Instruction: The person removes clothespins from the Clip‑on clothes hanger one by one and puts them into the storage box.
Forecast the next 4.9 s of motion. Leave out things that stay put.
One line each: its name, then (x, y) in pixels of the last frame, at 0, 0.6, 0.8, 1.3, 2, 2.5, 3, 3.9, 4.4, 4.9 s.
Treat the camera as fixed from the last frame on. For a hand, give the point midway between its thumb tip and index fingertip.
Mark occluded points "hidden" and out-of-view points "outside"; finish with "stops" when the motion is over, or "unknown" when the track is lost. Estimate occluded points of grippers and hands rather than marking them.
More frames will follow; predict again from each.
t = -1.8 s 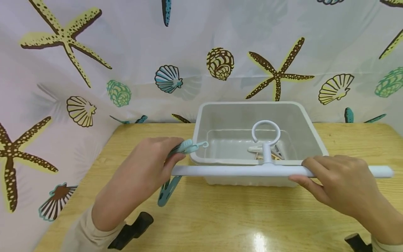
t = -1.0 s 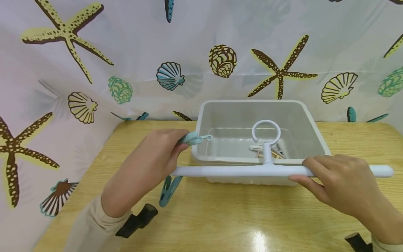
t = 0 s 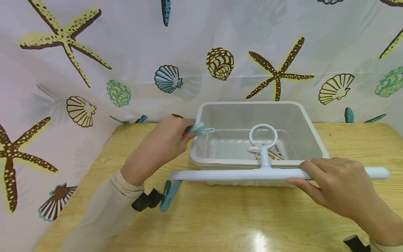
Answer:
white clip-on clothes hanger: (266, 173) (263, 174) (262, 174) (263, 171) (264, 173) (267, 170) (273, 166) (284, 163) (290, 159) (288, 155)
light teal clothespin: (197, 129) (193, 125) (200, 109) (217, 124) (241, 145) stops
dark teal clothespin: (169, 196) (172, 198) (169, 200) (170, 198) (172, 196) (177, 190) (177, 185) (175, 184) (181, 171) (178, 159)
left hand: (183, 135) (182, 131) (187, 120) (202, 117) (199, 111) (196, 134) (176, 147) (182, 163) (179, 166) (179, 158)
right hand: (280, 174) (277, 175) (276, 175) (277, 174) (278, 174) (282, 172) (288, 169) (297, 164) (303, 162) (301, 162)

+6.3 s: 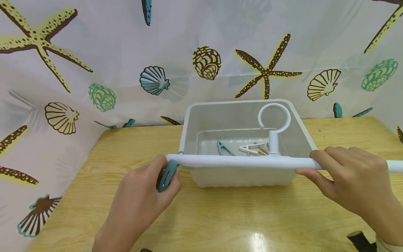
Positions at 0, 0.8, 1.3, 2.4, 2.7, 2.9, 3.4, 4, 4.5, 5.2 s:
white clip-on clothes hanger: (275, 161) (280, 153) (268, 164) (265, 173) (265, 174) (266, 174) (264, 176) (265, 177) (263, 180) (263, 185)
dark teal clothespin: (167, 176) (162, 177) (161, 179) (171, 165) (175, 161) (178, 159) (186, 148) (194, 139) (195, 137) (198, 133)
left hand: (164, 172) (158, 176) (162, 174) (171, 162) (172, 159) (174, 158) (178, 150) (184, 143) (185, 142) (186, 138)
right hand: (287, 162) (290, 160) (281, 166) (278, 173) (278, 175) (278, 175) (277, 176) (277, 176) (275, 177) (275, 182)

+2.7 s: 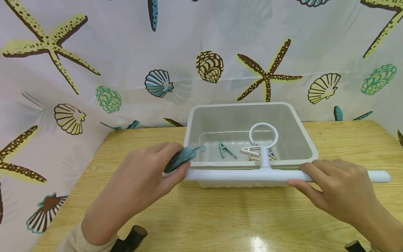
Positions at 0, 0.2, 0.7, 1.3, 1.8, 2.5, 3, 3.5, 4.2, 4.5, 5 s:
white clip-on clothes hanger: (266, 174) (266, 174) (264, 176) (266, 176) (264, 180) (264, 184) (262, 187) (261, 187) (262, 190) stops
dark teal clothespin: (180, 159) (183, 157) (190, 147) (198, 139) (199, 137) (201, 133) (202, 131) (202, 131) (202, 136) (201, 134) (256, 155)
left hand: (177, 158) (178, 157) (182, 150) (188, 143) (189, 142) (190, 138) (191, 136) (192, 132) (193, 135) (189, 123) (189, 134)
right hand: (278, 175) (278, 175) (277, 176) (278, 176) (276, 177) (276, 181) (275, 183) stops

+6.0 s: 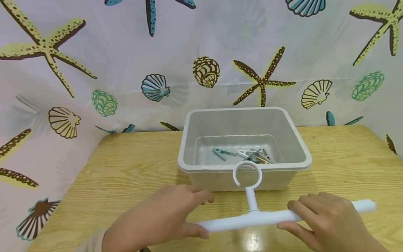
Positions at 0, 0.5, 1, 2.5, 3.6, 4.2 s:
white clip-on clothes hanger: (254, 218) (251, 243) (249, 244) (245, 233) (244, 234) hidden
left hand: (200, 210) (207, 239) (201, 246) (199, 228) (198, 227) unknown
right hand: (268, 208) (262, 227) (261, 232) (261, 224) (260, 227) unknown

